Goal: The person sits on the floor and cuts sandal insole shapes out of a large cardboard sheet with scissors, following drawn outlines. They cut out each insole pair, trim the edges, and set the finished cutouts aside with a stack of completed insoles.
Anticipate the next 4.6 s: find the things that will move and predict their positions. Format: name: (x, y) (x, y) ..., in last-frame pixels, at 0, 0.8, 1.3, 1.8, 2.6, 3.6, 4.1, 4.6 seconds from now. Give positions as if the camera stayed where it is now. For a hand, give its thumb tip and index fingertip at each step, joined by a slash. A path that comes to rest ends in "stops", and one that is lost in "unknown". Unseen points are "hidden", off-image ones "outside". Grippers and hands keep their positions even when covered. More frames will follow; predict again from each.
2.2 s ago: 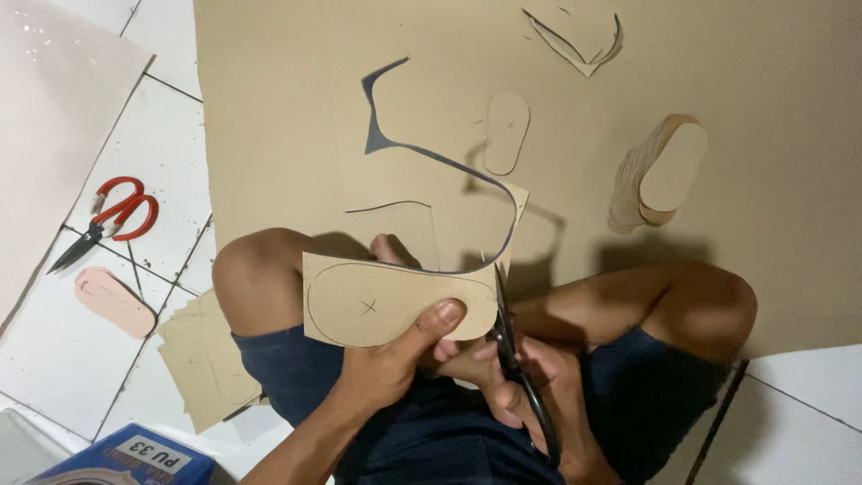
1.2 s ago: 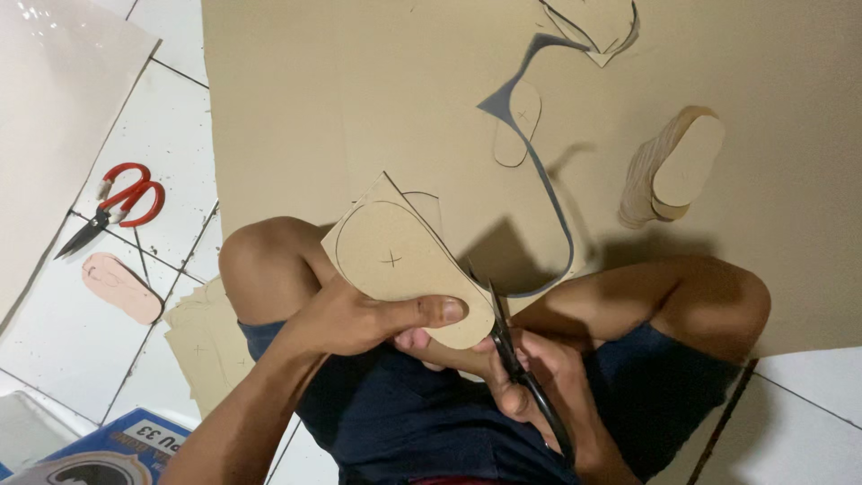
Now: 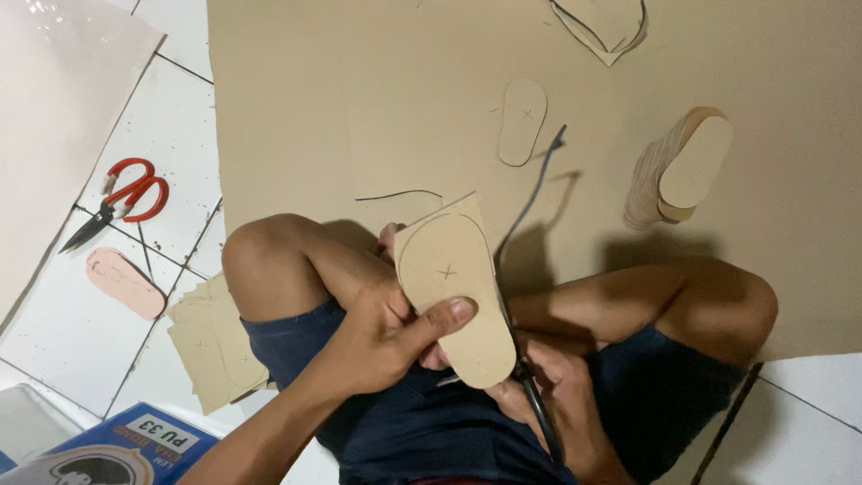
black scissors: (525, 377) (546, 419) (531, 389) (520, 362) (518, 363) (522, 356) (519, 362) (514, 361)
cardboard insole marked X: (457, 299) (477, 340) (476, 355) (466, 367) (445, 381) (423, 335) (416, 325) (408, 310)
thin curved cardboard scrap strip: (535, 195) (514, 214) (549, 261) (546, 266) (536, 278) (474, 227) (483, 220) (512, 239)
left hand: (460, 302)/(473, 311) (468, 311)/(488, 320) (471, 317)/(490, 326) (467, 323)/(484, 336) (465, 342)/(488, 341) (466, 312)/(493, 315) (465, 319)/(474, 304) (459, 318)/(468, 305)
right hand: (488, 378)/(485, 356) (500, 380)/(499, 358) (496, 379)/(495, 364) (495, 375)/(492, 365) (492, 388)/(493, 358) (504, 382)/(487, 345) (508, 394)/(474, 348) (505, 394)/(495, 384)

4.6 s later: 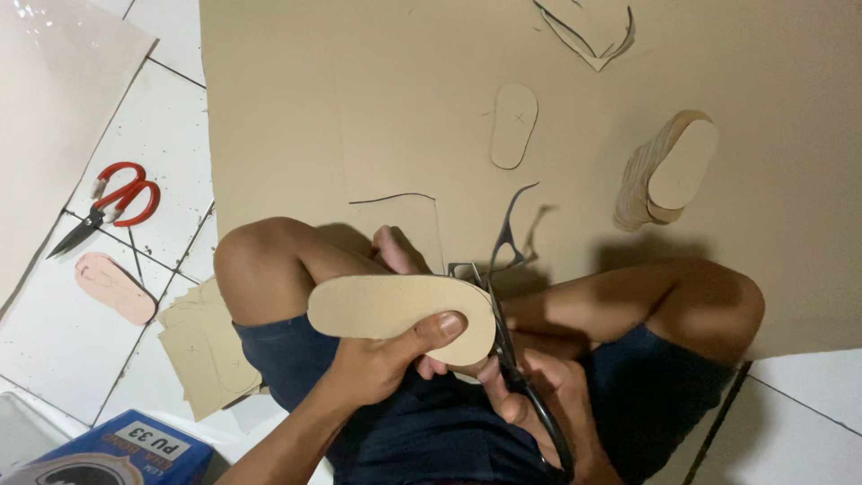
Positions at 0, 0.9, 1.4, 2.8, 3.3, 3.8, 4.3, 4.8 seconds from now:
black scissors: (509, 361) (505, 367) (508, 364) (550, 326) (546, 338) (717, 314) (583, 246) (630, 235)
cardboard insole marked X: (403, 311) (408, 307) (409, 301) (495, 313) (487, 316) (664, 223) (501, 121) (501, 121)
thin curved cardboard scrap strip: (505, 238) (507, 262) (513, 276) (514, 248) (514, 248) (514, 248) (508, 247) (639, 44)
left hand: (454, 318)/(463, 306) (449, 336)/(450, 327) (441, 330)/(447, 328) (461, 282)/(489, 271) (479, 292)/(491, 281) (479, 274)/(484, 254) (484, 258)/(499, 223) (545, 119)/(540, 73)
right hand: (500, 395)/(491, 385) (492, 415)/(489, 390) (498, 411)/(511, 402) (518, 340)/(502, 345) (508, 369)/(501, 351) (623, 266)/(627, 272) (555, 241)/(560, 242) (602, 229)/(593, 239)

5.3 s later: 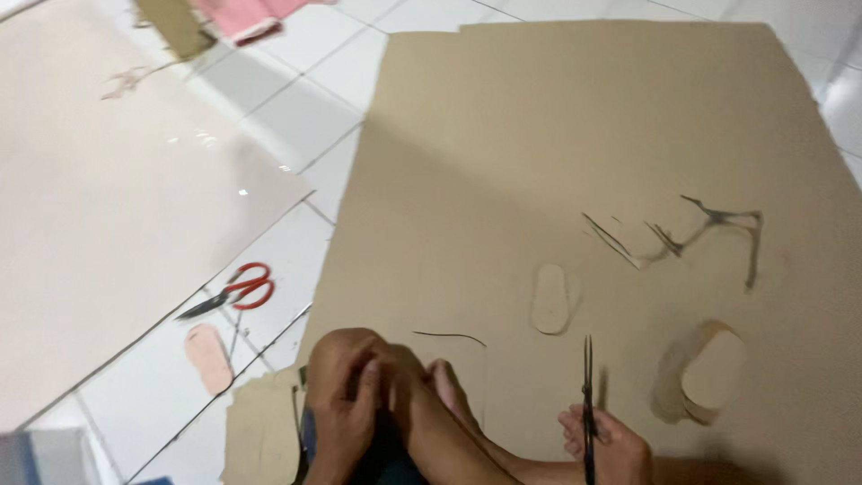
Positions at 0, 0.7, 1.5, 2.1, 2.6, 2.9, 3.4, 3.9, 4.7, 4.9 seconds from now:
black scissors: (589, 411) (489, 396) (480, 420) (566, 408) (531, 466) (530, 473) (525, 483) outside outside outside
cardboard piece with drawn insole outline: (261, 426) (287, 412) (253, 383) (445, 387) (457, 329) (477, 347) (484, 352) (488, 366) (493, 411) (494, 416)
left hand: (376, 365)/(370, 340) (302, 396)/(245, 397) (236, 397)/(230, 379) (442, 397)/(465, 404) (469, 375)/(484, 386) (473, 391)/(488, 401) (480, 399)/(494, 413) (478, 398)/(494, 408) (489, 434)/(502, 459) (478, 413)/(491, 438)
right hand: (560, 412)/(573, 400) (474, 406)/(470, 414) (473, 440)/(468, 448) (549, 411)/(531, 431) outside/(507, 464) outside/(504, 452) outside/(500, 476) outside outside outside

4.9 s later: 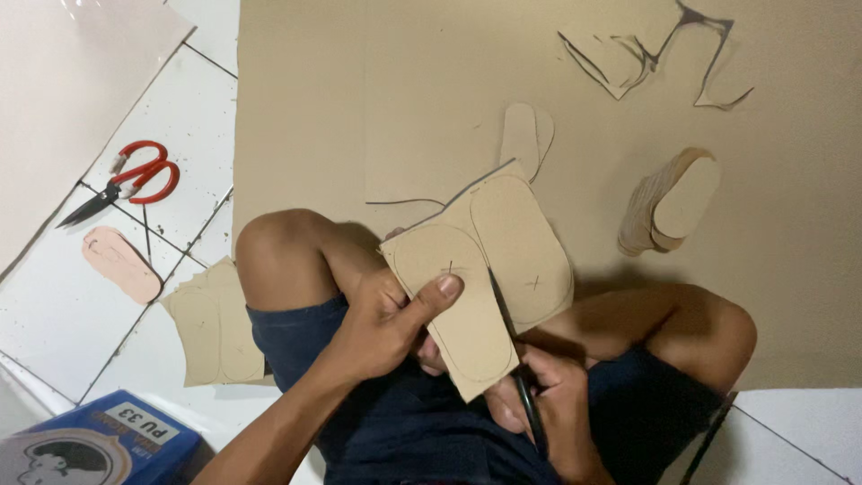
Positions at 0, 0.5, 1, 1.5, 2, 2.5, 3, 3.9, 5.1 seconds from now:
black scissors: (520, 377) (516, 356) (515, 352) (521, 354) (517, 348) (519, 358) (517, 363) (518, 345) (518, 362)
cardboard piece with drawn insole outline: (471, 279) (471, 289) (477, 305) (479, 326) (473, 336) (462, 368) (439, 369) (421, 305) (420, 327)
dark-backed cardboard offcut: (521, 248) (529, 259) (538, 262) (549, 272) (544, 288) (556, 308) (548, 323) (535, 311) (481, 263)
left hand: (450, 278)/(466, 300) (456, 284)/(476, 289) (471, 286)/(477, 322) (465, 286)/(477, 310) (469, 292)/(482, 308) (478, 311)/(476, 293) (475, 320)/(473, 340) (463, 294)/(478, 291) (468, 321)/(481, 328)
right hand: (492, 372)/(484, 359) (497, 377)/(497, 390) (497, 363)/(489, 334) (495, 362)/(488, 338) (494, 361)/(490, 357) (497, 367)/(492, 345) (491, 378)/(493, 381) (498, 365)/(492, 349) (506, 385)/(479, 361)

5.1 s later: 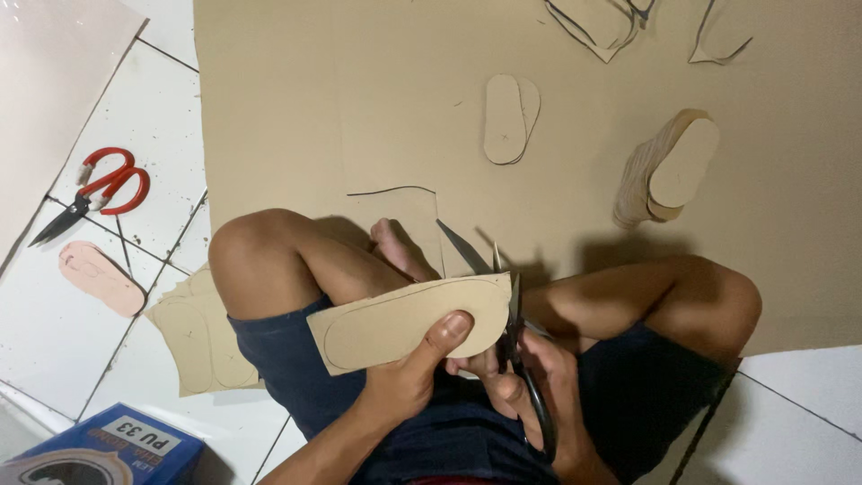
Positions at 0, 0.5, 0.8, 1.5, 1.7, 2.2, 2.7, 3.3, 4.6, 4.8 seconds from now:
black scissors: (516, 350) (511, 353) (513, 354) (516, 361) (518, 362) (511, 368) (508, 371) (514, 358) (543, 418) (545, 429)
cardboard piece with drawn insole outline: (411, 323) (408, 316) (411, 307) (415, 297) (419, 291) (416, 281) (428, 270) (458, 266) (488, 337) (490, 345)
dark-backed cardboard offcut: (470, 252) (451, 263) (454, 261) (451, 262) (448, 253) (459, 253) (471, 239) (515, 229) (526, 284) (523, 289)
left hand: (460, 314)/(475, 320) (452, 319)/(462, 309) (460, 316)/(459, 294) (462, 306)/(427, 239) (460, 309)/(426, 250) (458, 312)/(463, 307) (455, 308)/(466, 297) (456, 267)/(459, 280) (471, 298)/(492, 289) (476, 305)/(499, 295)
right hand: (503, 377)/(477, 350) (500, 390)/(493, 367) (500, 387)/(489, 368) (504, 388)/(486, 372) (508, 391)/(495, 372) (506, 412)/(482, 367) (500, 419)/(487, 382) (494, 383)/(492, 366) (511, 374)/(501, 350) (504, 365)/(498, 350)

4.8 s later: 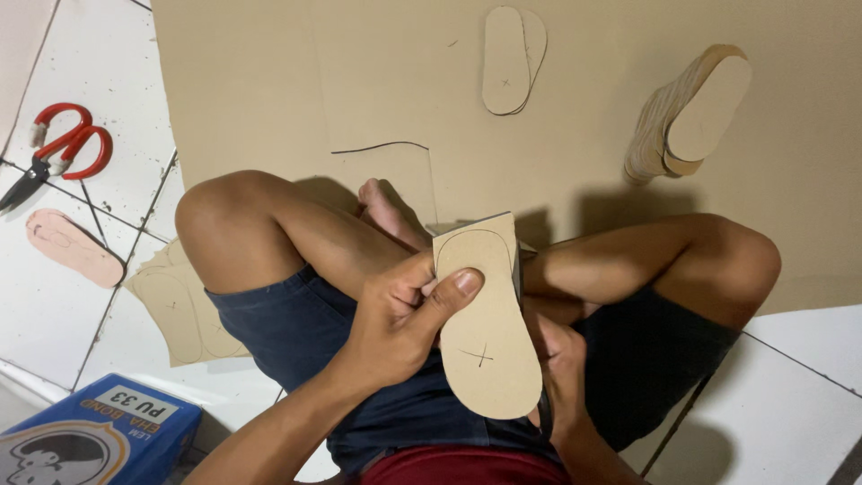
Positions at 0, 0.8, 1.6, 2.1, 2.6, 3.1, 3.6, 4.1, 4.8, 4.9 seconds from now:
black scissors: (543, 397) (521, 340) (514, 331) (523, 333) (515, 328) (514, 338) (507, 335) stops
cardboard piece with drawn insole outline: (486, 319) (471, 346) (435, 356) (412, 312) (415, 307) (409, 307) (397, 282) (390, 266) (400, 257) (401, 255)
dark-backed cardboard offcut: (523, 259) (471, 246) (470, 248) (481, 234) (470, 230) (471, 231) (470, 229) (474, 228) (487, 232) (487, 232)
left hand: (471, 277)/(496, 265) (470, 289)/(496, 288) (466, 302)/(475, 315) (438, 241)/(442, 267) (462, 282)/(483, 282) (460, 294)/(477, 295) (452, 283)/(458, 285) (446, 287)/(432, 269) (443, 289)/(444, 293) (442, 287)/(444, 291)
right hand: (502, 334)/(496, 317) (498, 335)/(495, 321) (487, 351)/(485, 321) (497, 353)/(496, 342) (490, 349)/(483, 313) (496, 362)/(488, 326) (496, 369)/(482, 340) (493, 376)/(481, 348) (484, 379)/(495, 365) (480, 378)/(497, 367)

